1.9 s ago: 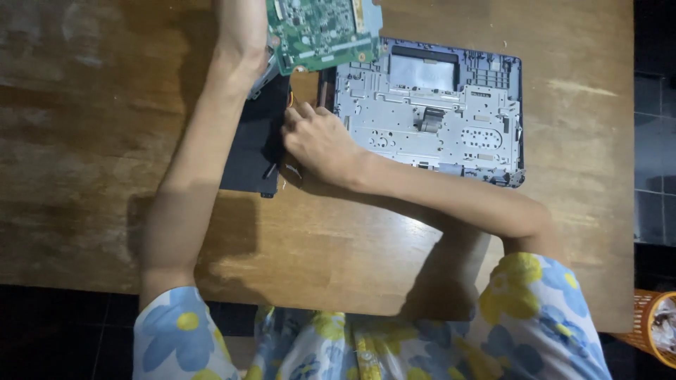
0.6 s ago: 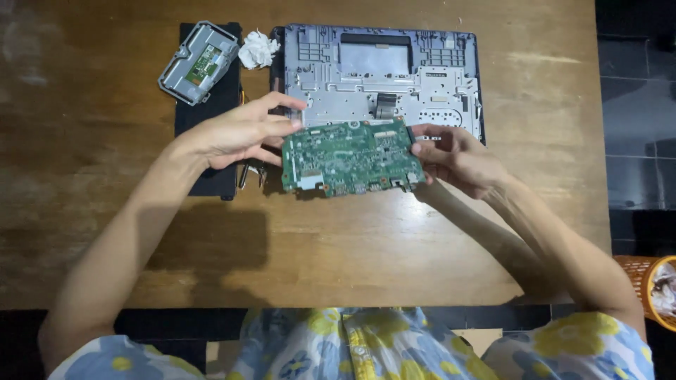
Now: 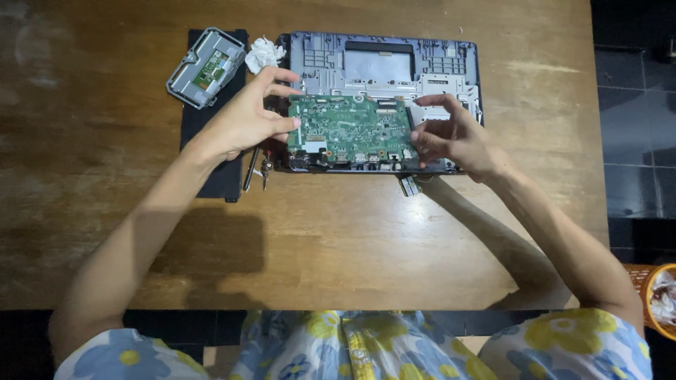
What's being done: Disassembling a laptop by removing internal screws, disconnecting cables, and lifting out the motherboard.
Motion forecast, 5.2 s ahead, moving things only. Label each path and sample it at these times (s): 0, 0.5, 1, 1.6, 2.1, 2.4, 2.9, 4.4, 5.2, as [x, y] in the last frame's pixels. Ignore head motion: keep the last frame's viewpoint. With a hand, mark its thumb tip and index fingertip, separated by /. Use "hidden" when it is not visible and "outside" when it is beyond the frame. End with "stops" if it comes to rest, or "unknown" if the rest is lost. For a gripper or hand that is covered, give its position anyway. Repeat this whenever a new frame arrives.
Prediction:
green motherboard: [352, 131] [347, 125] [335, 127] [336, 126] [338, 125] [337, 129] [337, 133] [352, 134] [352, 134]
small silver wired module: [409, 186] [409, 186] [409, 186] [409, 186] [409, 186] [409, 186] [409, 186] [415, 184] [424, 171]
short display cable with connector: hidden hidden hidden hidden hidden [317, 180] [329, 167] stops
left hand: [298, 122]/[298, 81] [299, 117]/[298, 70] [300, 120]/[295, 75] [332, 182]/[327, 155] [334, 187]/[334, 167] [320, 195]/[312, 176] [324, 191]/[302, 148] [344, 175]/[338, 146] [340, 176]/[339, 146]
right hand: [416, 141]/[416, 109] [384, 167]/[386, 109] [359, 178]/[338, 109] [359, 173]/[338, 106] [363, 171]/[339, 115] [363, 180]/[340, 127] [361, 183]/[332, 138] [418, 187]/[417, 171] [420, 190]/[418, 167]

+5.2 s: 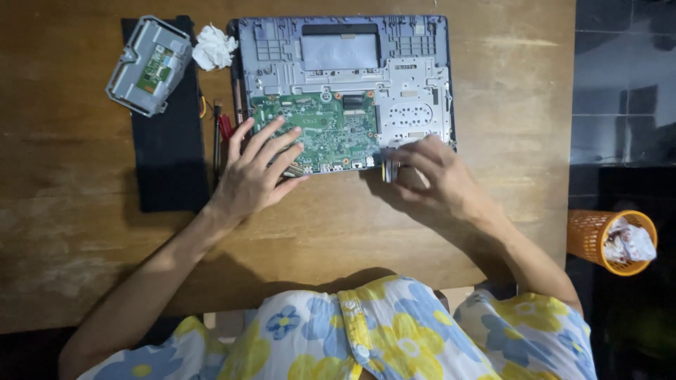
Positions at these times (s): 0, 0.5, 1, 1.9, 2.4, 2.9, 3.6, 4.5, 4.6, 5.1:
red-handled screwdriver: [225, 129] [225, 129] [225, 129] [225, 129] [231, 133] [215, 126] [384, 93] [386, 101] stops
small silver wired module: [390, 170] [388, 155] [385, 154] [385, 155] [384, 157] stops
left hand: [308, 175]/[304, 147] [307, 175]/[304, 148] [304, 175]/[304, 149] [310, 178]/[303, 147] [241, 150]/[222, 149] [223, 137]/[209, 140] [319, 102]/[332, 94] [336, 131]/[336, 123] [336, 131]/[336, 124] [333, 131]/[337, 130]
right hand: [386, 187]/[383, 167] [391, 166]/[386, 146] [391, 167]/[390, 155] [385, 170]/[386, 158] [393, 176]/[384, 162] [397, 167]/[385, 158] [392, 78]/[380, 80] [387, 84]/[403, 98] [383, 84]/[402, 99] [387, 76]/[412, 101]

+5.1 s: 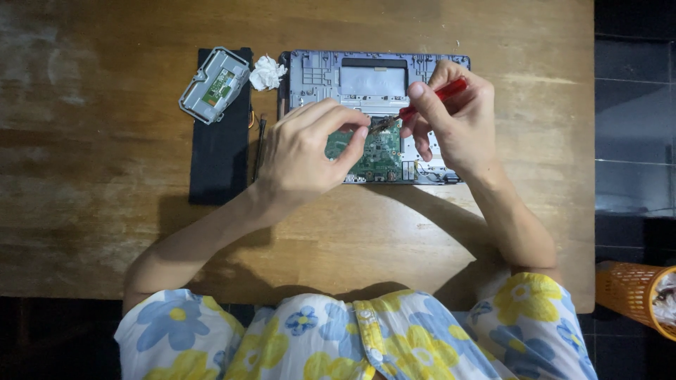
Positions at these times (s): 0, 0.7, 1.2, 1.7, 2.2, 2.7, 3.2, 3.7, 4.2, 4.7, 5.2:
red-handled screwdriver: [412, 109] [405, 108] [409, 115] [406, 116] [407, 117] [450, 144] [439, 168] stops
left hand: [362, 128]/[365, 128] [363, 121]/[366, 122] [351, 104]/[358, 108] [354, 111]/[360, 117] [353, 109]/[361, 114] [393, 186]/[410, 160] [395, 183]/[411, 168] [395, 182]/[410, 167] stops
right hand: [410, 85]/[431, 108] [399, 90]/[420, 106] [405, 107]/[411, 112] [400, 111]/[406, 114] [396, 112]/[403, 112] [439, 153]/[444, 142] [436, 176]/[434, 169] [440, 177]/[440, 170] stops

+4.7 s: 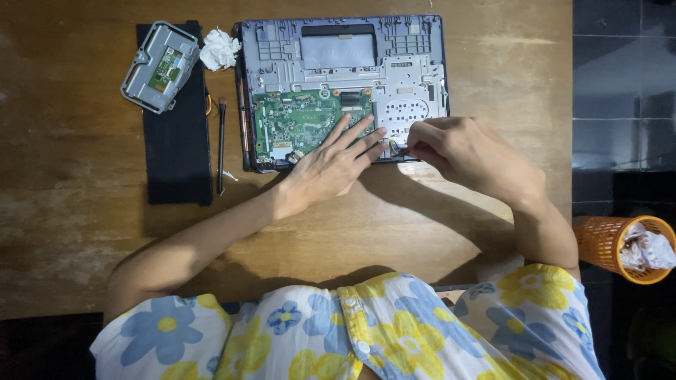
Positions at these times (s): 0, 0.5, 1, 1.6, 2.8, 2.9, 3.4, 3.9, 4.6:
red-handled screwdriver: [415, 148] [413, 149] [410, 149] [401, 154] [411, 150] [410, 149] [410, 146] [409, 150] [403, 153]

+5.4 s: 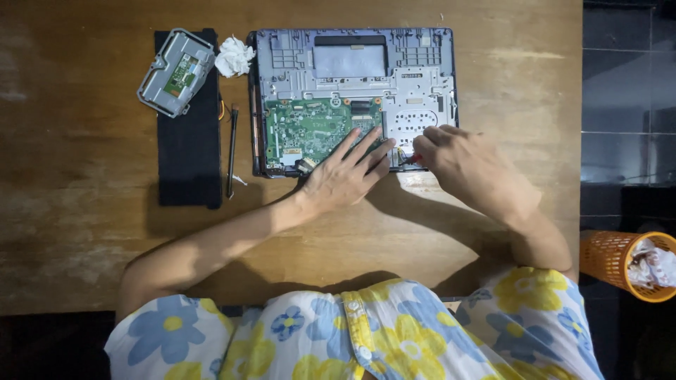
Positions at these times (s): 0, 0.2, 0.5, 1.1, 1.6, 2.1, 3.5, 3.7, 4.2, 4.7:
red-handled screwdriver: [416, 158] [415, 164] [413, 165] [421, 161] [415, 164] [411, 143] [308, 132] [304, 133] [298, 136] [314, 125]
short display cable with connector: [304, 166] [304, 166] [304, 166] [304, 166] [304, 166] [292, 170] [289, 158] stops
left hand: [379, 172]/[388, 160] [379, 171]/[388, 160] [376, 168]/[388, 161] [295, 151]/[305, 140] [302, 174]/[300, 154] [294, 178]/[291, 173] [284, 165]/[280, 151] [283, 169]/[280, 150] [285, 167]/[281, 150] [285, 160]/[285, 144]
right hand: [422, 159]/[430, 158] [418, 164]/[430, 160] [413, 166]/[417, 159] [421, 166]/[434, 156] [416, 168]/[431, 161] [440, 165]/[401, 161] [297, 156]/[300, 152] [298, 156]/[300, 154] [295, 153]/[299, 153] [298, 155]/[303, 149]

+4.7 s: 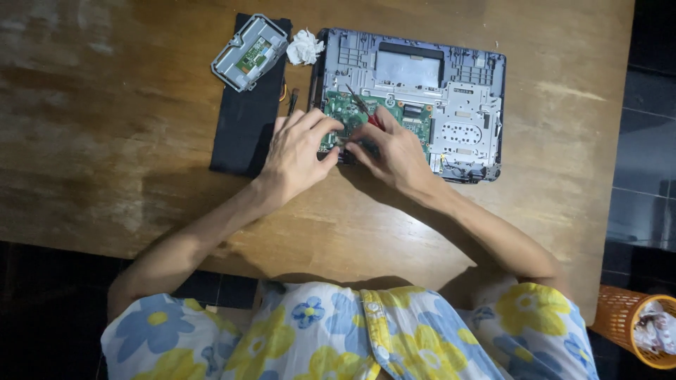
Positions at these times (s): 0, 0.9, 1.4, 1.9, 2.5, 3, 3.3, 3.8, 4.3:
red-handled screwdriver: [372, 119] [397, 153] [400, 151] [398, 150] [399, 151] [398, 152] [399, 154] [397, 149] [391, 153]
left hand: [335, 150]/[339, 134] [342, 141]/[353, 117] [371, 140]/[373, 133] [376, 138]/[379, 131] [373, 133]/[377, 134] [376, 134]/[378, 133] [382, 132]/[383, 136] [386, 122]/[383, 130] [372, 128]/[369, 130]
right hand: [351, 146]/[357, 140] [396, 163]/[391, 148] [399, 163]/[393, 146] [399, 159]/[392, 144] [399, 162]/[392, 147] [396, 162]/[395, 148] [396, 164]/[393, 150] [394, 160]/[396, 147] [398, 162]/[391, 157]

